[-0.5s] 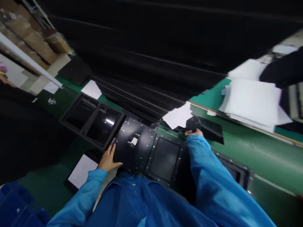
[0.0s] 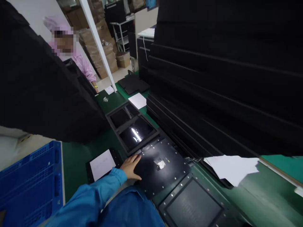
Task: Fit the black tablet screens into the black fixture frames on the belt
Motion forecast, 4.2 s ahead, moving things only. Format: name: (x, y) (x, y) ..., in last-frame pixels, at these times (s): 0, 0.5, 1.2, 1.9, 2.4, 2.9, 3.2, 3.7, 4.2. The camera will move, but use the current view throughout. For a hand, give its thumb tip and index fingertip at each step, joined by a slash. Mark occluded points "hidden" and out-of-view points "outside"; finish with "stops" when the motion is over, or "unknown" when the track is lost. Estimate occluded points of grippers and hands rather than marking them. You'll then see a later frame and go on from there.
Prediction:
black hinged fixture with plain lid: (194, 207) (194, 207) (194, 207) (194, 207) (194, 207) (194, 207) (194, 207) (194, 207) outside
left hand: (141, 181)/(141, 155) outside outside outside outside outside outside (174, 219)/(177, 196) outside/(199, 213)

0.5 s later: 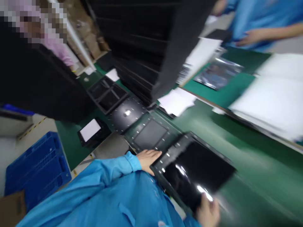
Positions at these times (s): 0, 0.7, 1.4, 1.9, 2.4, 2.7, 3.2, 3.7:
black hinged fixture with plain lid: (187, 169) (187, 169) (187, 169) (187, 169) (187, 169) (187, 169) (187, 169) (180, 162)
left hand: (154, 174)/(161, 150) (162, 179)/(167, 154) (179, 152)/(176, 139) (191, 139)/(188, 131) (166, 174)/(175, 179) (171, 181)/(177, 182) (140, 144)/(144, 133) (152, 140)/(151, 133)

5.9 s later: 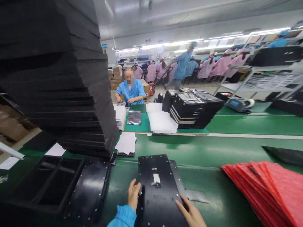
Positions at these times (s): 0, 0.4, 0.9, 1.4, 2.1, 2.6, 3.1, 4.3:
black hinged fixture with white label: (159, 189) (168, 189) (168, 189) (168, 189) (168, 197) (170, 198) (167, 188) (167, 188)
black tablet screen: hidden hidden hidden hidden (169, 194) (146, 190) (120, 186) (63, 178)
left hand: (135, 184)/(135, 180) (186, 213)/(174, 188) (199, 225)/(175, 190) outside/(182, 192) (153, 200)/(146, 181) (153, 193)/(146, 179) (111, 186)/(115, 183) (124, 182)/(124, 181)
right hand: (176, 201)/(175, 195) (191, 199)/(188, 187) (192, 200)/(185, 194) (191, 198)/(186, 194) (183, 202)/(179, 184) unknown

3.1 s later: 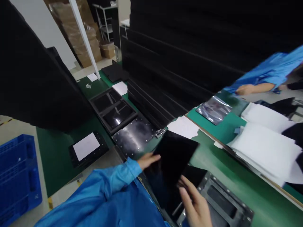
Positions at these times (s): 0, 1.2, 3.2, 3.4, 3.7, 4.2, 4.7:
black tablet screen: (169, 169) (120, 113) stops
black tablet screen: hidden hidden hidden outside outside (219, 219) (218, 219)
left hand: (156, 156)/(157, 153) (171, 166)/(169, 163) outside/(224, 215) outside/(225, 215) (218, 216)/(219, 209) (149, 173)/(150, 175) (156, 187)/(158, 190)
right hand: (184, 192)/(178, 183) outside unknown

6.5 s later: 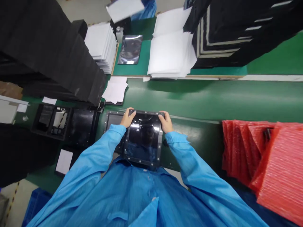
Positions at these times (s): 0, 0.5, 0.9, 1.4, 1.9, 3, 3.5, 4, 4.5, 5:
black hinged fixture with plain lid: (82, 126) (82, 126) (82, 126) (82, 126) (82, 126) (82, 126) (86, 125) (94, 135) (138, 134) (145, 135)
black hinged fixture with white label: (143, 139) (143, 139) (143, 139) (143, 139) (142, 135) (146, 134) (135, 134) (85, 125) stops
left hand: (135, 110)/(134, 107) (136, 162)/(140, 159) (139, 160)/(143, 157) (113, 132)/(109, 125) (122, 149)/(122, 137) (126, 153)/(126, 148) (76, 126)/(74, 124) (89, 132)/(89, 131) (123, 125)/(125, 121) (161, 148)/(151, 128)
right hand: (158, 113)/(158, 111) (153, 115)/(152, 111) (147, 118)/(143, 117) (131, 151)/(133, 155) (130, 151)/(129, 149) (162, 109)/(156, 110) (116, 124)/(118, 121) (99, 134)/(103, 133) (160, 142)/(165, 133) (175, 137)/(180, 131)

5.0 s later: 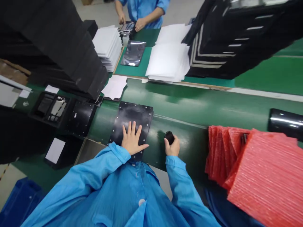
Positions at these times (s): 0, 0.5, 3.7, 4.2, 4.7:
black two-slot foam tray: hidden hidden hidden outside (50, 105)
right hand: (164, 137)/(169, 133) (154, 139)/(152, 136) unknown

